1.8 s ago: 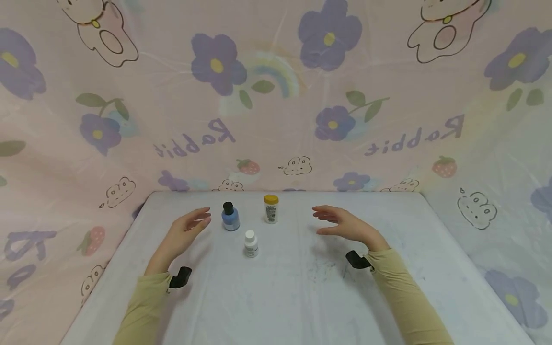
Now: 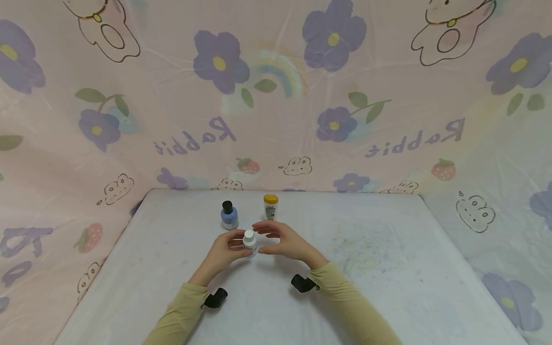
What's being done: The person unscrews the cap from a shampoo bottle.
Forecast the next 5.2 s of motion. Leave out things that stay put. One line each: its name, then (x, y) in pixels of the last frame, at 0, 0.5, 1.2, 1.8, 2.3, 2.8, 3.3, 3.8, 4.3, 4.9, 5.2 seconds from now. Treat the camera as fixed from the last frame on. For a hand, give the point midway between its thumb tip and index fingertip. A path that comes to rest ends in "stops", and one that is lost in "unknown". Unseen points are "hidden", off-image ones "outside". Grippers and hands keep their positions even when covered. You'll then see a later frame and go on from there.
small white bottle with white cap: (250, 243) (250, 242) (267, 243) (283, 241) (287, 239) (289, 237) stops
left hand: (252, 245) (254, 244) (272, 242) (289, 241) (294, 239) (297, 236) (297, 239) (295, 238) (295, 240) stops
right hand: (257, 240) (253, 239) (271, 236) (290, 235) (296, 233) (298, 230) (298, 231) (302, 225) (302, 229) stops

